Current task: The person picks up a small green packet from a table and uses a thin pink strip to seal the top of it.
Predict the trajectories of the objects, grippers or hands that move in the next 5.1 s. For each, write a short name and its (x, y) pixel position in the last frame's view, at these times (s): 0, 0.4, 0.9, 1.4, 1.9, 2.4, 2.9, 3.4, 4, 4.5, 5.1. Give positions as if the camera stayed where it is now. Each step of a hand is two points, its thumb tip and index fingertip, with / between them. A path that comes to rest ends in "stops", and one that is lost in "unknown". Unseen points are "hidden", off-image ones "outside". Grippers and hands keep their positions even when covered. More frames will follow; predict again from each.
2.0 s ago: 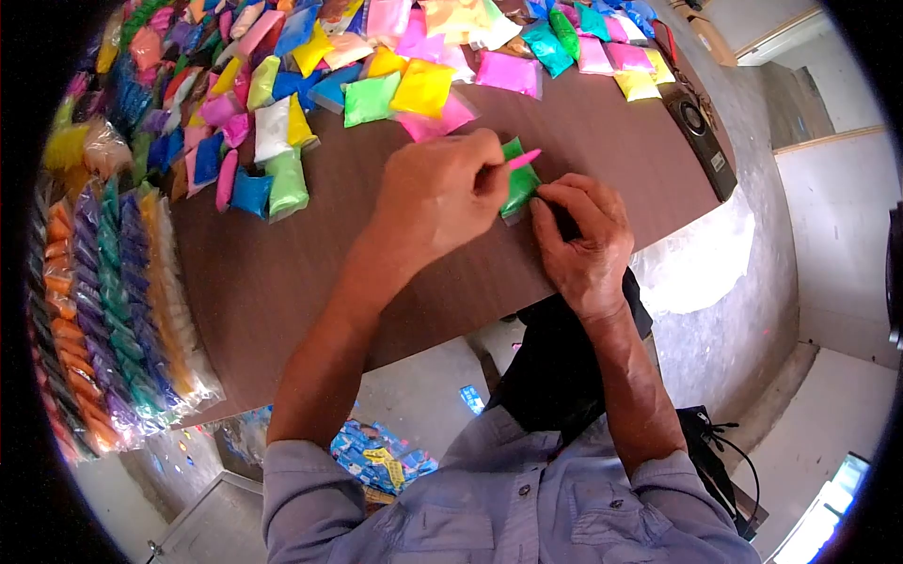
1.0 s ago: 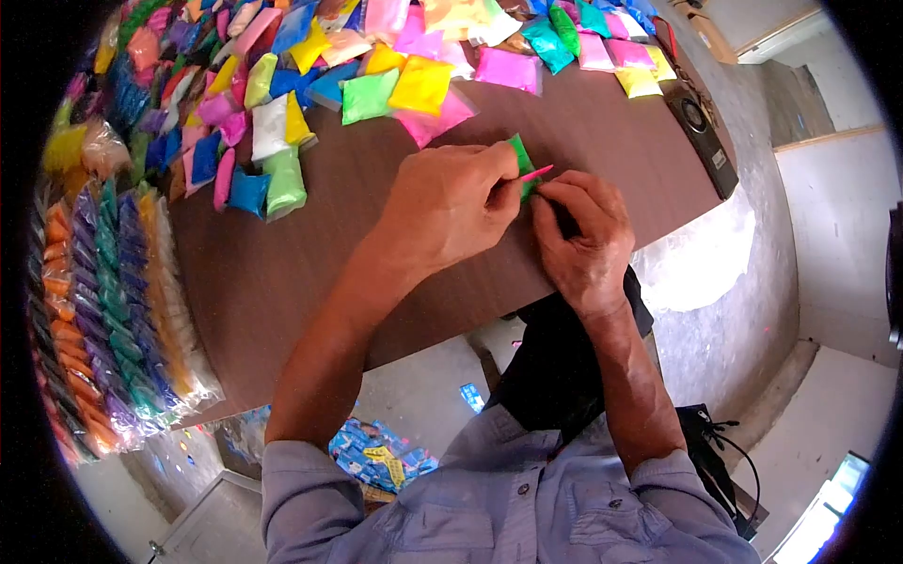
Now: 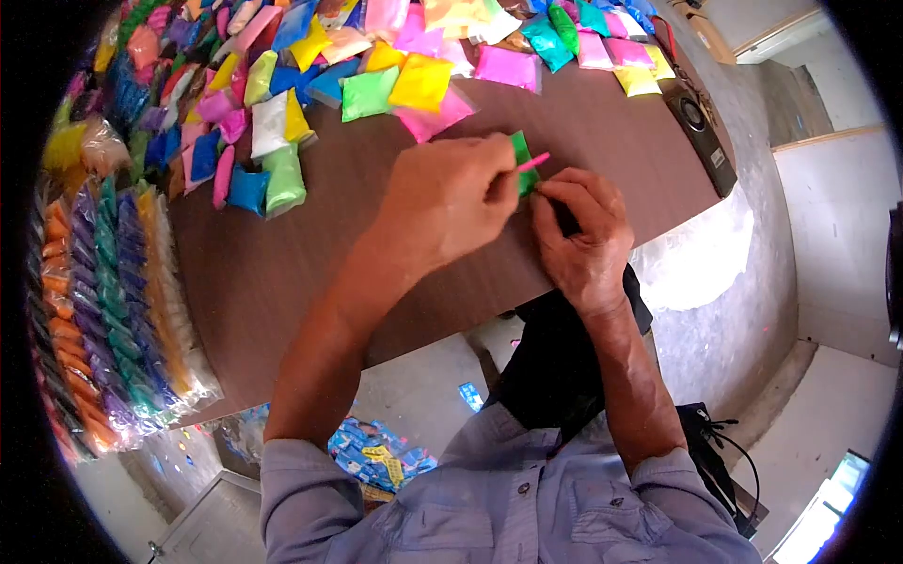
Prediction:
green packet: (523, 166) (487, 132) (508, 138) (519, 146) (508, 148) (517, 162) (519, 164) (519, 166) (524, 166) (524, 162) (521, 159)
thin pink strip: (531, 164) (503, 141) (527, 158) (528, 173) (494, 130) (509, 137) (513, 135) (516, 141) (515, 145) (516, 150) (502, 141)
left hand: (506, 173)/(494, 169) (483, 155)/(468, 152) (502, 170)/(495, 162) (499, 183)/(495, 173) (473, 147)/(465, 145) (485, 154)/(474, 150) (494, 153)/(483, 150) (502, 156)/(485, 155) (496, 160)/(485, 158) (498, 165)/(483, 161) (487, 154)/(474, 155)
right hand: (543, 201)/(547, 188) (543, 201)/(548, 191) (568, 189)/(571, 179) (555, 138)/(537, 117) (535, 148)/(529, 118) (528, 176)/(539, 147) (522, 189)/(542, 150) (518, 189)/(543, 154) (520, 188)/(546, 158) stops

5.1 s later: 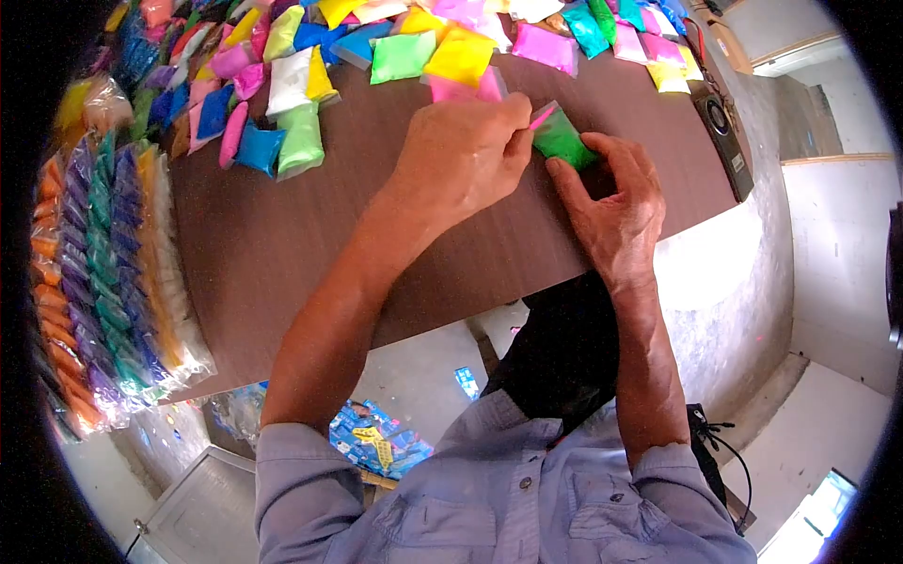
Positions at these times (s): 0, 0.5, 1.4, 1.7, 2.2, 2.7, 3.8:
green packet: (562, 138) (554, 134) (447, 132) (407, 135) stops
thin pink strip: (540, 118) (497, 33) (510, 40) (575, 105) (591, 153) (581, 186) hidden
green packet: (601, 17) (601, 17) (601, 17) (601, 17) (609, 13) (621, 126) (586, 154)
left hand: (523, 130)/(510, 129) (495, 60)/(475, 68) (501, 63)/(488, 58) (547, 129)/(545, 124) (558, 180)/(554, 170) (580, 191)/(568, 161) (589, 168)/(573, 161)
right hand: (558, 165)/(587, 140) (560, 180)/(569, 135) (457, 197)/(450, 153) (612, 41)/(633, 35) (629, 20)/(632, 22) (658, 139)/(640, 147) (606, 170)/(596, 152)

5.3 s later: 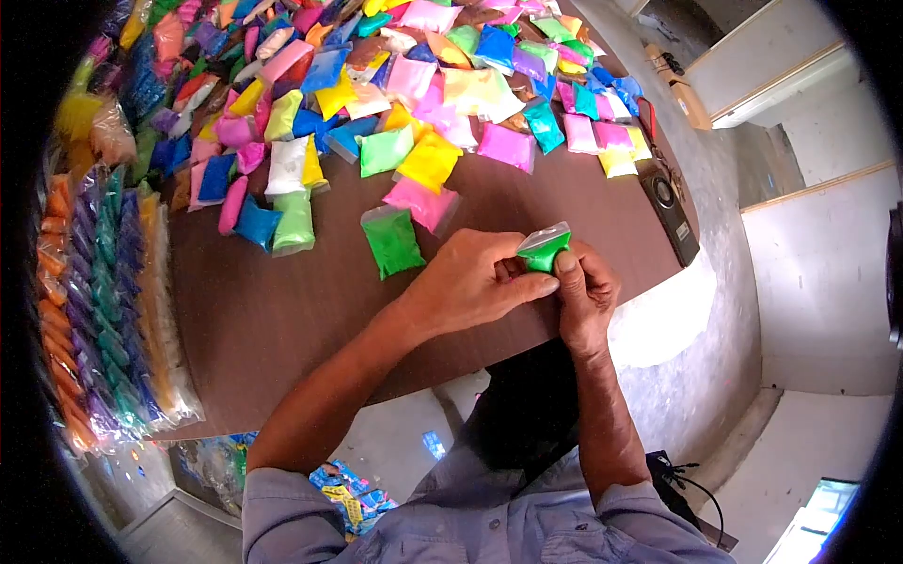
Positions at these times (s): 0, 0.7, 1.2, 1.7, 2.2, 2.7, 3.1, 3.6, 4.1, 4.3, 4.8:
green packet: (543, 251) (554, 259) (551, 256) (544, 267) (539, 272) stops
left hand: (547, 288)/(539, 262) (544, 297)/(517, 287) (541, 289)/(518, 280) (541, 281)/(513, 274) (543, 271)/(506, 269) (541, 260)/(524, 256) (539, 261)/(521, 255) (542, 273)/(515, 267) (549, 275)/(521, 266) (541, 270)/(515, 265) (547, 268)/(526, 259)

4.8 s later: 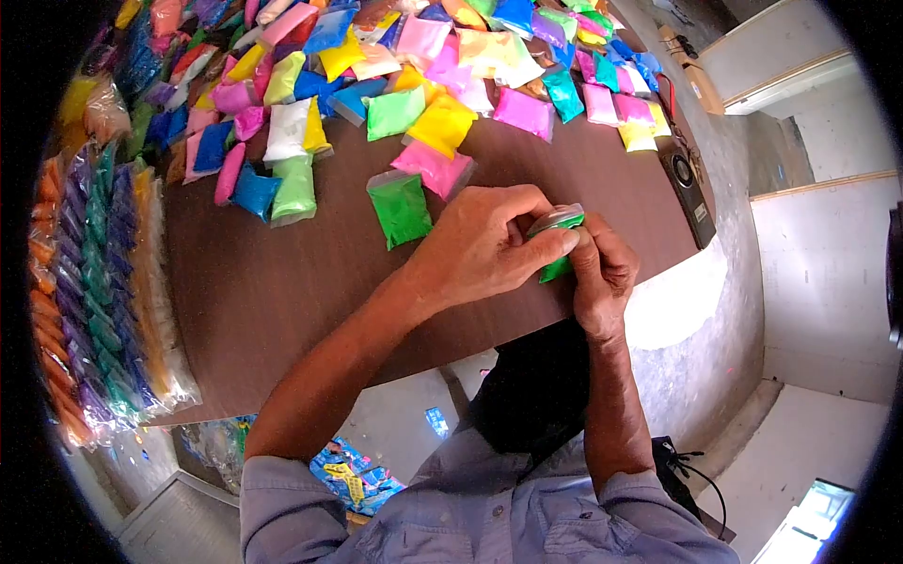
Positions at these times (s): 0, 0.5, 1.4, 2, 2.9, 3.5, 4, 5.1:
green packet: (557, 244) (559, 235) (553, 232) (550, 237) (556, 231) (559, 225) (569, 220) (567, 230)
left hand: (571, 241)/(546, 230) (562, 227)/(544, 221) (560, 223)/(544, 212) (558, 220)/(540, 212) (562, 232)/(546, 215) (559, 234)/(545, 221) (560, 256)/(547, 228) (549, 259)/(539, 231)
right hand: (575, 232)/(563, 210) (573, 237)/(557, 215) (564, 238)/(552, 223) (554, 244)/(548, 227) (567, 239)/(557, 222) (573, 239)/(566, 216) (588, 235)/(576, 219) (584, 235)/(572, 223)

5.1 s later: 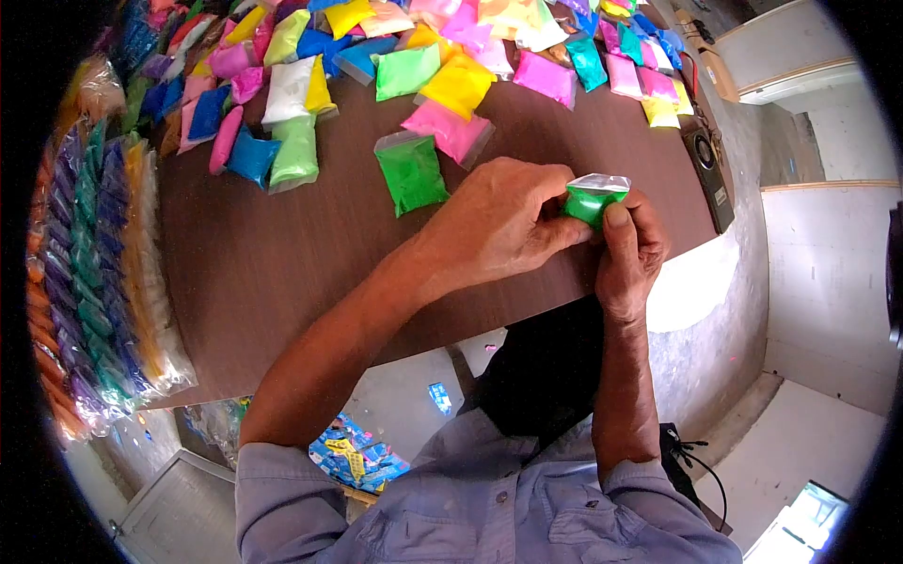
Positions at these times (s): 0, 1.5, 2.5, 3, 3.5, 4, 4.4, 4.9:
green packet: (593, 202) (593, 205) (590, 208) (580, 224) stops
left hand: (571, 232)/(562, 202) (589, 225)/(554, 209) (593, 208)/(568, 196) (586, 203)/(566, 197) (583, 204)/(566, 194) (586, 206)/(568, 197) (583, 202)/(564, 195) (583, 196)/(571, 188)

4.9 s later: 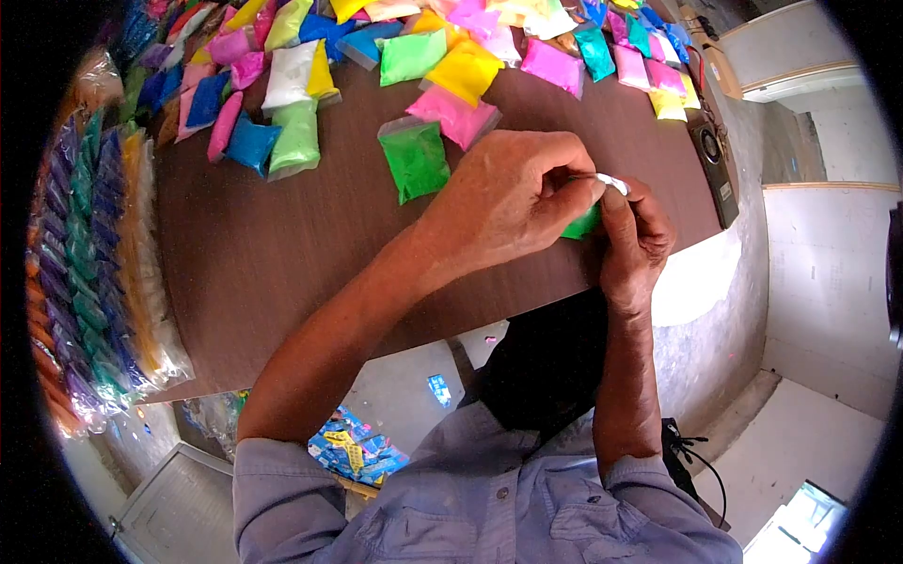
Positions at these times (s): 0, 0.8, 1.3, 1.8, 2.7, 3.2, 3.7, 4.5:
green packet: (586, 216) (584, 218) (582, 218) (582, 215) (580, 209) (586, 203) (584, 206) (592, 195)
left hand: (593, 185)/(581, 177) (592, 187)/(577, 182) (591, 188)/(573, 183) (594, 183)/(576, 175) (587, 184)/(568, 176) (588, 200)/(570, 182) (608, 233)/(575, 189) (582, 210)/(588, 158)

